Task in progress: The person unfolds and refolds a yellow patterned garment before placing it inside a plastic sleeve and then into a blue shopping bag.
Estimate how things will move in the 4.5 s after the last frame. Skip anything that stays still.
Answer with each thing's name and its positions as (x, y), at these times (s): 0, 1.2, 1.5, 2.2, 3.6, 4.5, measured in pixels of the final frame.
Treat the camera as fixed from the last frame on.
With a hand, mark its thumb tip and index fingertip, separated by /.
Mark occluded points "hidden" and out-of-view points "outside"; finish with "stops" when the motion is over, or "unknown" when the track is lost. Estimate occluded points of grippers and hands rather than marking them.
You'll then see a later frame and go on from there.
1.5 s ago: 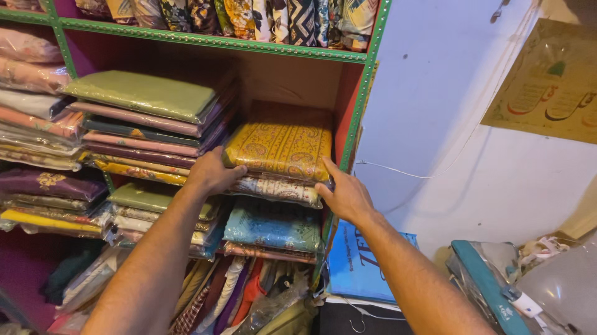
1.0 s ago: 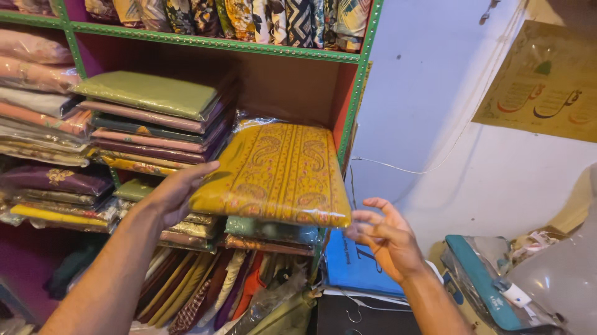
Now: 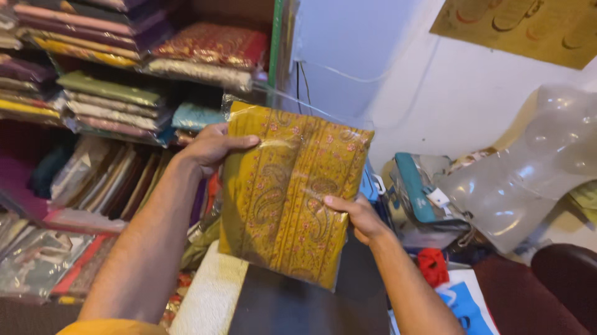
yellow paisley embroidered garment: (291, 194) (326, 315) (324, 316) (326, 318) (290, 306) (280, 300)
clear plastic sleeve: (291, 191) (323, 315) (322, 316) (324, 318) (363, 321) (357, 293)
left hand: (259, 143)/(254, 133) (286, 310)/(276, 295) (279, 306)/(266, 289) (292, 303)/(275, 307) (243, 297)/(234, 287) (323, 317)/(313, 279)
right hand: (325, 199)/(327, 189) (367, 334)/(382, 320) outside (385, 330)/(385, 334) (375, 323)/(378, 320) (339, 300)/(338, 293)

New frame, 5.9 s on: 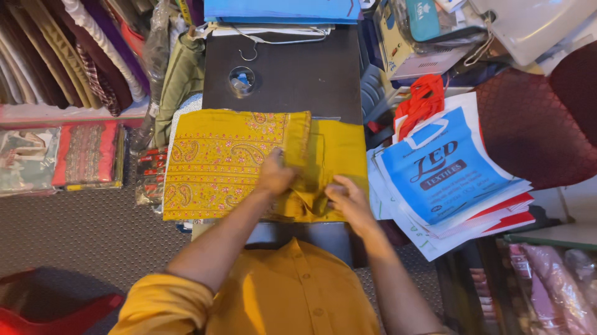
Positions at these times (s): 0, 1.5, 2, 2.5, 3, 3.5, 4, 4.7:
yellow paisley embroidered garment: (266, 166) (259, 169) (260, 167) (230, 169) (145, 171) (169, 179) stops
grey and yellow floral scarf: hidden hidden hidden (273, 170) (239, 170) (243, 169) (254, 171) (277, 177)
left hand: (303, 173)/(292, 156) (259, 155)/(264, 156) (290, 159)/(285, 155) (205, 134)/(199, 140) outside (161, 173)/(161, 162) (224, 190)/(199, 183) (295, 213)/(299, 186)
right hand: (328, 188)/(336, 176) (327, 191)/(331, 184) (278, 200)/(269, 179) (304, 196)/(313, 180) (288, 194)/(294, 182) (282, 190)/(294, 174) (299, 189)/(297, 185) (274, 171)/(275, 171)

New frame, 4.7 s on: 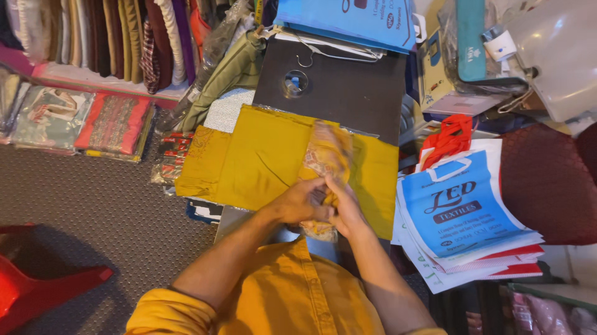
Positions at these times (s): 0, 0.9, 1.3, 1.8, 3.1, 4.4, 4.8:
grey and yellow floral scarf: (324, 177) (310, 180) (306, 173) (311, 178) (289, 172) (352, 29) (315, 132)
left hand: (334, 215)/(340, 190) (273, 181)/(276, 180) (288, 172)/(285, 171) (235, 175)/(231, 174) (313, 177)/(318, 180) outside (198, 174)/(199, 175)
right hand: (323, 171)/(320, 172) (320, 205)/(332, 175) (311, 180)/(318, 172) (392, 203)/(401, 192) (326, 198)/(339, 179) (540, 49)/(552, 35) (412, 196)/(413, 186)

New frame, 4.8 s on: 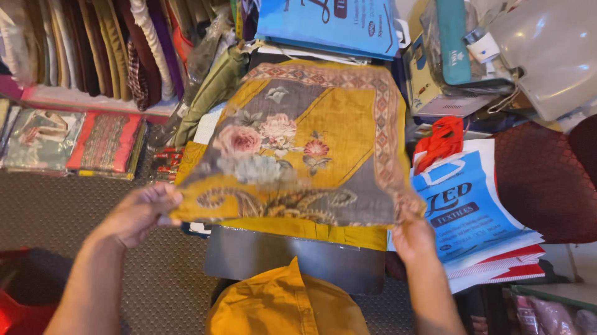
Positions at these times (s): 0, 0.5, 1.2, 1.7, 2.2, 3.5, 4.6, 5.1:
grey and yellow floral scarf: (298, 149) (299, 156) (293, 145) (295, 189) (297, 167) (281, 172) (313, 172) (290, 173)
left hand: (180, 199)/(181, 201) (202, 201)/(214, 190) (187, 202)/(195, 192) (178, 218)/(186, 215) (213, 126)/(202, 120) (180, 158)/(172, 153) (273, 169)/(252, 163) (268, 172)/(257, 158)
right hand: (403, 206)/(403, 196) (329, 227)/(351, 201) (376, 221)/(366, 216) (400, 239)/(398, 247) (384, 135)/(385, 120) (319, 194)/(334, 166) (350, 190)/(364, 180) (343, 194)/(363, 182)

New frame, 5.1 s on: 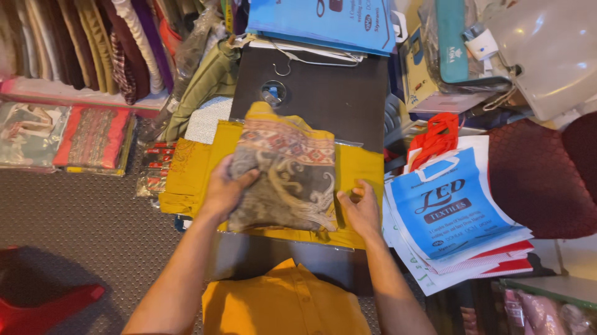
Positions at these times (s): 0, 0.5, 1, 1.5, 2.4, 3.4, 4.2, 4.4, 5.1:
yellow paisley embroidered garment: (215, 163) (215, 163) (304, 184) (159, 175) outside (281, 189) (285, 187) (287, 187) (293, 187)
grey and yellow floral scarf: (285, 172) (258, 178) (248, 177) (253, 180) (253, 180) hidden hidden hidden hidden
left hand: (262, 172)/(251, 158) (216, 177)/(208, 168) (190, 193)/(203, 209) (145, 175)/(163, 170) (189, 158)/(183, 140) (311, 227)/(312, 217) (325, 235)/(315, 226) (302, 237)/(310, 220) (289, 205)/(288, 191)
right hand: (338, 193)/(359, 181) (316, 201)/(334, 183) (227, 211)/(239, 173) (225, 206)/(239, 170) (267, 149)/(265, 139) (352, 199)/(361, 200) (310, 208)/(327, 174) (292, 206)/(313, 180) (323, 243)/(335, 214)

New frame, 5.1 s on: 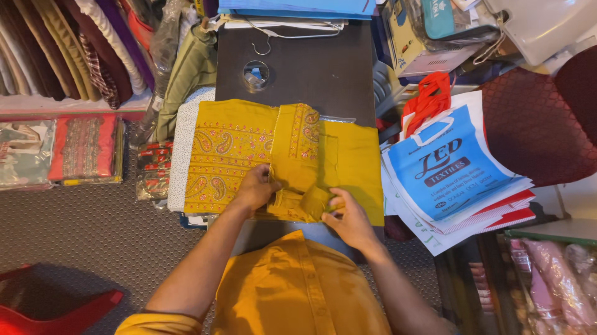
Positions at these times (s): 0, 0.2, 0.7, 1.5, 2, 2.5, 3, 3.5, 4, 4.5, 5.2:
yellow paisley embroidered garment: (282, 163) (282, 162) (282, 163) (321, 169) (297, 152) (276, 174) (270, 175) (267, 177) (269, 180) (275, 176) (277, 173)
left hand: (284, 185)/(282, 172) (282, 189)/(277, 173) (314, 211)/(310, 174) (350, 205)/(340, 171) (246, 135)/(271, 140) (213, 168)/(204, 151) (198, 190)/(206, 193) (229, 208)/(226, 204) (210, 216)/(215, 216) (227, 213)/(234, 214) (222, 197)/(224, 204)
right hand: (323, 218)/(331, 188) (310, 203)/(311, 187) (368, 204)/(383, 202) (453, 181)/(440, 174) (295, 200)/(298, 177) (263, 224)/(251, 200) (245, 265)/(226, 252) (251, 140)/(247, 118) (231, 130)/(236, 119) (250, 135)/(235, 127) (230, 129)/(236, 124)

